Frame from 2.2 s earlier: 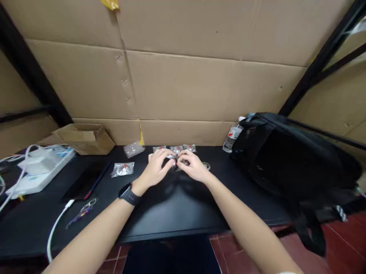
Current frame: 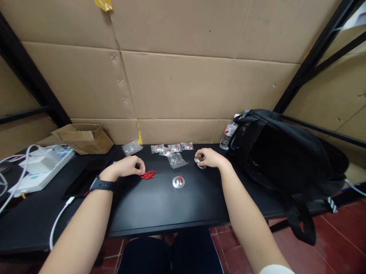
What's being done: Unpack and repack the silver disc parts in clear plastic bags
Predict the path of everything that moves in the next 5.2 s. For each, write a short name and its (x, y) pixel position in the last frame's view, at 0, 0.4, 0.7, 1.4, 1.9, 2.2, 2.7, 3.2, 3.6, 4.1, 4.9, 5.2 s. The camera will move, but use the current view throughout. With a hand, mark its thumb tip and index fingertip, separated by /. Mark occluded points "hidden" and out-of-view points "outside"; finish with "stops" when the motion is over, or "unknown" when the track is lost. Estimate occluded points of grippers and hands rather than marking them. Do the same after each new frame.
silver disc: (178, 182) (178, 182) (178, 182) (178, 182) (178, 182) (178, 182) (180, 185) (175, 183) (174, 164) (173, 155) (171, 156) (174, 155)
silver disc: (198, 160) (179, 154) (171, 157) (171, 157) (174, 161) (187, 169) (192, 177) (191, 177) (182, 166) (174, 155) (172, 156) (175, 155)
small red peg: hidden (162, 158) (168, 158) (169, 157) (182, 161) (189, 164) (191, 168) (193, 173) (185, 164) (178, 153) stops
left hand: (145, 173)/(143, 174) (163, 159)/(161, 159) (169, 158)/(168, 159) (168, 157)/(169, 158) (175, 164)/(176, 160) (174, 164)/(172, 166) (182, 183)/(180, 184) (177, 178)/(174, 182) (173, 162)/(174, 164) (170, 156)/(171, 156) (169, 155)/(169, 156) (170, 155)/(172, 155)
right hand: (200, 165)/(197, 159) (178, 162)/(176, 151) (170, 166)/(172, 150) (172, 158)/(173, 159) (176, 161)/(176, 163) (189, 167)/(189, 168) (193, 176)/(189, 173) (196, 176)/(192, 177) (187, 167)/(186, 167) (175, 157)/(178, 156) (173, 164)/(173, 150) (176, 160)/(177, 149)

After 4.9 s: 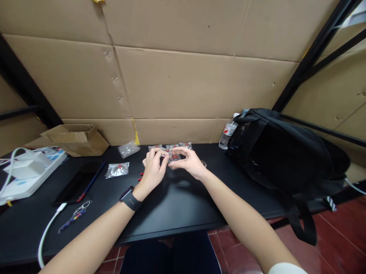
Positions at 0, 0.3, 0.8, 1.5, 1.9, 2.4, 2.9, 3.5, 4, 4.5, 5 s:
silver disc: (169, 158) (172, 156) (190, 167) (181, 170) hidden hidden hidden hidden hidden hidden hidden
silver disc: (171, 158) (174, 156) (190, 166) (181, 169) hidden hidden hidden hidden hidden hidden hidden
small clear plastic bag: (176, 162) (176, 162) (176, 162) (175, 162) (177, 166) (177, 167) (173, 162) (174, 165) (170, 163) (113, 165) (119, 167)
small red peg: (178, 156) (178, 156) (192, 163) (184, 165) hidden hidden hidden hidden hidden hidden hidden
left hand: (168, 157)/(168, 157) (169, 156)/(171, 156) (177, 180)/(184, 174) (177, 184)/(186, 178) (175, 182)/(184, 179) (171, 170)/(173, 169) (168, 165)/(169, 157) (174, 172)/(173, 167) (169, 165)/(170, 160) (117, 169)/(114, 165) (119, 173)/(123, 163)
right hand: (172, 166)/(172, 152) (175, 162)/(176, 150) (192, 174)/(189, 167) (185, 173)/(181, 169) (178, 165)/(179, 159) (185, 172)/(181, 163) (181, 163)/(180, 158) (181, 169)/(178, 165) (174, 165)/(173, 160) (175, 167)/(172, 158) (162, 164)/(157, 158)

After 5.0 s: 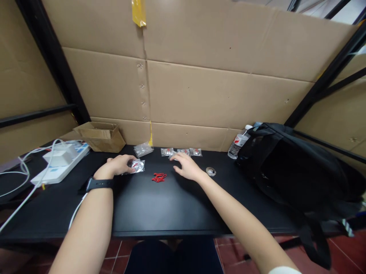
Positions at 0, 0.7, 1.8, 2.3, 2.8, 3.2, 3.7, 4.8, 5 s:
small clear plastic bag: (136, 165) (139, 159) (136, 153) stops
stack of empty clear bags: (144, 149) (144, 141) (201, 174) stops
silver disc: (210, 170) (210, 170) (211, 171) (211, 171) (196, 151) (190, 156) (186, 157) (184, 157) (187, 158)
small red peg: hidden hidden hidden (162, 176) (181, 154) (185, 158) (181, 157) (187, 158) (189, 158)
left hand: (134, 171)/(137, 162) (136, 165)/(139, 156) (164, 172)/(165, 172) (164, 174)/(162, 175) (183, 153)/(183, 153) (186, 159)/(187, 160) (183, 158)/(184, 158) (181, 154)/(184, 152) (187, 162)/(188, 158)
right hand: (175, 167)/(170, 160) (155, 145)/(153, 147) (211, 176)/(206, 167) (212, 174)/(209, 166) (198, 153)/(198, 145) (189, 162)/(191, 153) (186, 165)/(188, 155) (190, 158)/(190, 159) (191, 160)/(191, 160)

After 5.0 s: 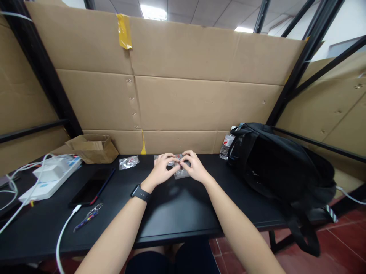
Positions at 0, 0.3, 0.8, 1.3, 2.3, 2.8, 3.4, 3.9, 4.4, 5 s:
silver disc: (178, 162) (180, 163) (197, 166) (196, 167) (196, 166) (196, 166) hidden hidden hidden hidden
silver disc: (203, 174) (203, 174) (203, 174) (203, 174) (202, 173) (201, 161) (177, 162) stops
small red peg: (179, 161) (183, 161) hidden hidden (196, 165) hidden hidden hidden hidden hidden
small red peg: hidden hidden hidden hidden (155, 181) (161, 180) (173, 164) stops
left hand: (178, 166)/(179, 162) (179, 168)/(181, 158) (182, 184)/(188, 180) (183, 188)/(189, 182) (154, 182)/(154, 180) (158, 179)/(158, 181) (174, 164)/(175, 165) (174, 163)/(175, 163) (173, 163)/(176, 163) (173, 161)/(176, 159)
right hand: (182, 164)/(182, 164) (188, 158)/(187, 159) (201, 163)/(201, 164) (196, 170)/(198, 165) (203, 179)/(202, 172) (200, 166)/(200, 158) (177, 169)/(178, 158) (176, 170)/(178, 159) (177, 169)/(179, 161) (179, 164)/(180, 165)

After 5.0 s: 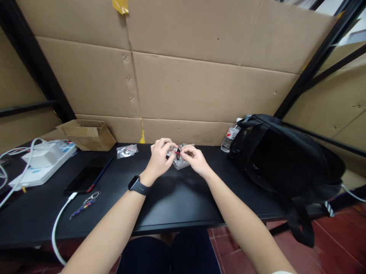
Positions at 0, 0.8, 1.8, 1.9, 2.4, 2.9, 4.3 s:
silver disc: hidden (197, 157) (181, 152) (181, 152) (182, 152) (196, 152) (188, 166)
silver disc: (178, 153) (173, 154) (178, 152) (179, 152) (180, 152) (195, 152) (187, 166)
small red peg: hidden hidden (185, 150) (185, 150) (193, 151) (200, 152) hidden
left hand: (174, 151)/(177, 149) (175, 155)/(176, 157) (177, 153)/(177, 153) (177, 153)/(178, 153) (178, 153)/(179, 152) (182, 173)/(188, 171) (180, 178)/(189, 174)
right hand: (181, 154)/(181, 156) (198, 151)/(196, 145) (182, 153)/(183, 152) (182, 152)/(183, 152) (184, 154)/(182, 146) (195, 158)/(192, 148) (191, 171)/(189, 165)

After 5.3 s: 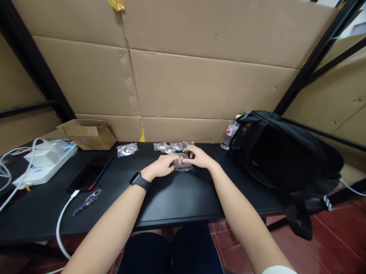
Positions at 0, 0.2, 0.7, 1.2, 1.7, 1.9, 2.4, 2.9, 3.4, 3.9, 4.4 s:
small clear plastic bag: (182, 161) (182, 160) (181, 158) (181, 160) (183, 161) (182, 160) (182, 155) stops
left hand: (173, 167)/(180, 165) (174, 164)/(179, 159) (177, 159)/(176, 161) (176, 161)/(177, 159) (178, 165)/(179, 162) (178, 158)/(179, 159) (177, 152)/(178, 152) (176, 150)/(176, 150) stops
right hand: (184, 160)/(183, 153) (191, 162)/(188, 157) (191, 160)/(190, 162) (189, 159)/(183, 152) (195, 165)/(183, 159) (190, 163)/(184, 157) (187, 151)/(185, 155) (186, 149)/(187, 153) (186, 147)/(187, 154) (186, 149)/(186, 152) (187, 149)/(188, 150)

